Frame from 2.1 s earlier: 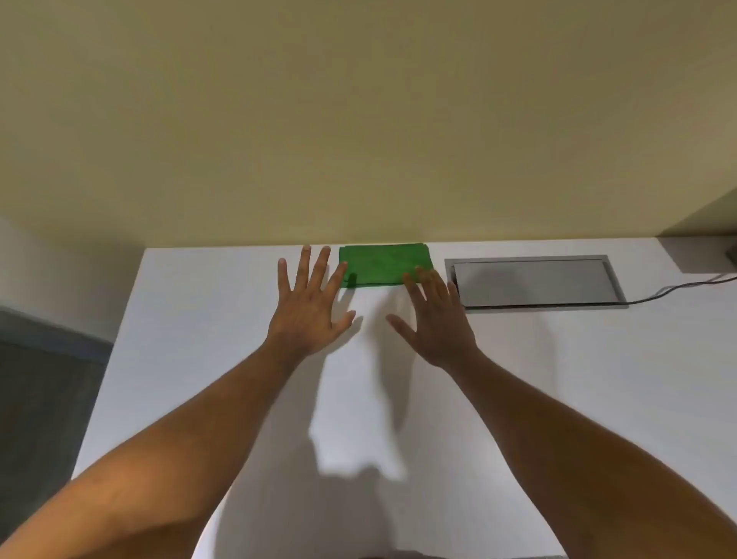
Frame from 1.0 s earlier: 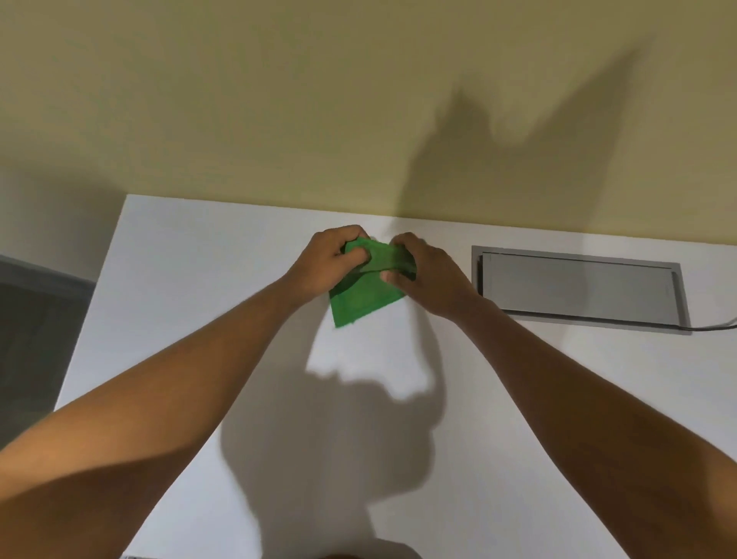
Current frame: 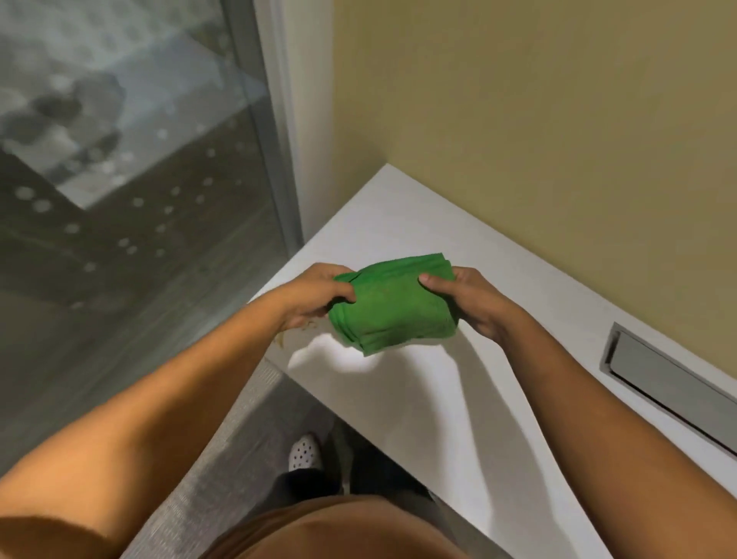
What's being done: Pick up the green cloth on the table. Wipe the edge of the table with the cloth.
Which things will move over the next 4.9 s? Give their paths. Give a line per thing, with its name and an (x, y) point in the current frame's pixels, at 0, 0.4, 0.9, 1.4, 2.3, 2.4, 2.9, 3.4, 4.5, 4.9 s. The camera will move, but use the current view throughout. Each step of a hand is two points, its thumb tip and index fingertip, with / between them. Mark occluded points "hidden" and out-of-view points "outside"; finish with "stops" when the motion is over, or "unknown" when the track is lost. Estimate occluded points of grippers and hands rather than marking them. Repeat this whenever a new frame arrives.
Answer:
green cloth: (394, 303) (368, 254) (329, 299) (313, 317) (289, 309) (296, 320) (309, 320) (302, 340) (313, 339) (315, 342)
left hand: (352, 301)/(365, 291) (317, 235)/(329, 226) (261, 312)/(278, 321) (338, 413)/(335, 402) (377, 405)/(366, 370) (376, 411)/(361, 379) (366, 415)/(327, 403) (341, 399)/(303, 408) (325, 387)/(292, 379) (324, 386)/(288, 383)
right hand: (421, 279)/(416, 280) (400, 237)/(392, 232) (342, 349)/(339, 344) (294, 352)/(282, 319) (273, 331)/(263, 300) (286, 343)/(274, 312) (290, 333)/(288, 301) (295, 361)/(283, 324) (306, 349)/(285, 328) (310, 344)/(289, 324)

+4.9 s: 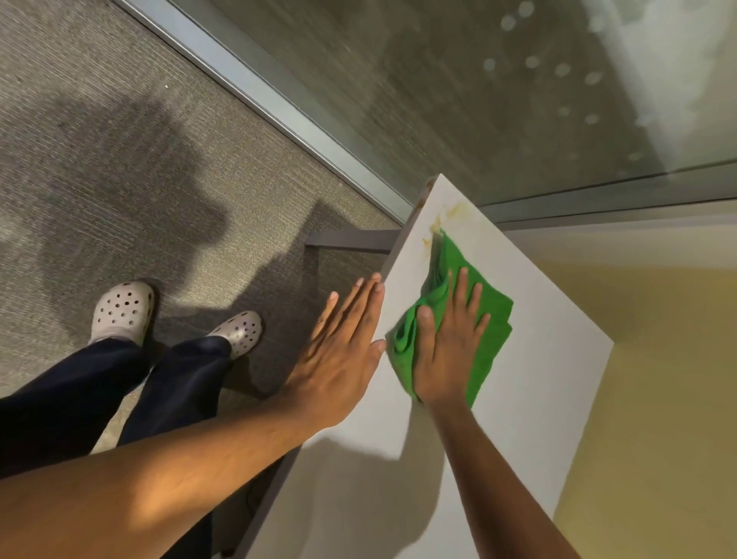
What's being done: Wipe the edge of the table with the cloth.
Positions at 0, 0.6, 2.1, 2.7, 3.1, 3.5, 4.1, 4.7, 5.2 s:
green cloth: (451, 320) (444, 278) (453, 219) (418, 257) (420, 268) (458, 214) (441, 203) (436, 211) (440, 205)
left hand: (380, 339)/(376, 283) (382, 339)/(348, 279) (378, 337)/(358, 283) (375, 337)/(354, 292) (375, 336)/(353, 289) (375, 335)/(354, 289) (376, 337)/(354, 286) (375, 335)/(354, 284) (378, 337)/(362, 281)
right hand: (432, 304)/(460, 270) (423, 253)/(456, 221) (443, 186)/(467, 161) (394, 281)/(385, 252) (382, 291)/(378, 262) (459, 202)/(460, 184) (413, 194)/(417, 193) (414, 171)/(410, 185) (400, 222)/(403, 209)

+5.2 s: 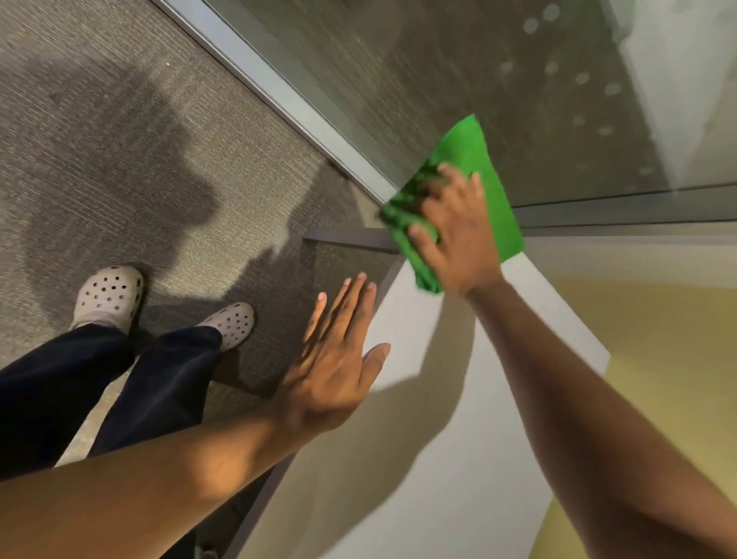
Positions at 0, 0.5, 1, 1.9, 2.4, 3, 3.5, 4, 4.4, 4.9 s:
green cloth: (454, 207) (455, 266) (445, 253) (450, 229) (444, 247) (482, 243) (426, 281) (485, 259) (420, 346) (475, 262)
left hand: (382, 341)/(368, 282) (383, 343)/(376, 285) (384, 343)/(377, 290) (392, 427)/(407, 361) (392, 428)/(410, 359) (386, 417)/(409, 362) (394, 431)/(403, 361) (384, 422)/(407, 355) (367, 425)/(334, 339) (369, 429)/(341, 343)
right hand: (412, 223)/(414, 210) (422, 275)/(450, 236) (406, 241)/(416, 200) (414, 220)/(425, 210) (399, 242)/(423, 196) (482, 205)/(491, 206) (373, 283)/(397, 225) (465, 235)/(496, 212) (369, 332)/(411, 290) (452, 233)/(479, 209)

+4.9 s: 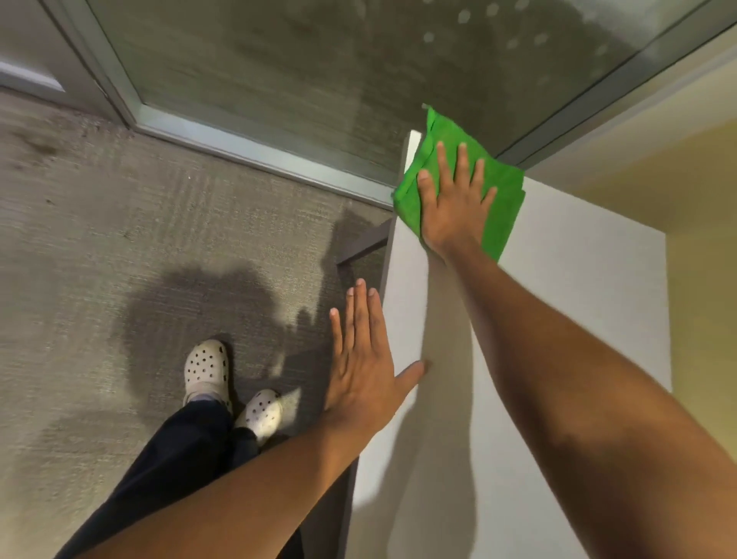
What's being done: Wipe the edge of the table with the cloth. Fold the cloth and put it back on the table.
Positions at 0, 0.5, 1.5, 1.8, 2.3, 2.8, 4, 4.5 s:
green cloth: (459, 189) (450, 282) (523, 248) (498, 233) (474, 251) (470, 266) (671, 540) (676, 548)
left hand: (425, 356)/(370, 290) (358, 308)/(393, 283) (525, 162)/(530, 166) (490, 169)/(499, 166) (424, 225)/(424, 227) (472, 242)/(478, 241) (678, 491)/(690, 462) (649, 519)/(652, 508)
right hand: (426, 174)/(443, 147) (453, 276)/(458, 250) (607, 257)/(602, 254) (575, 259)/(569, 255) (493, 316)/(495, 317) (506, 289)/(506, 287) outside outside

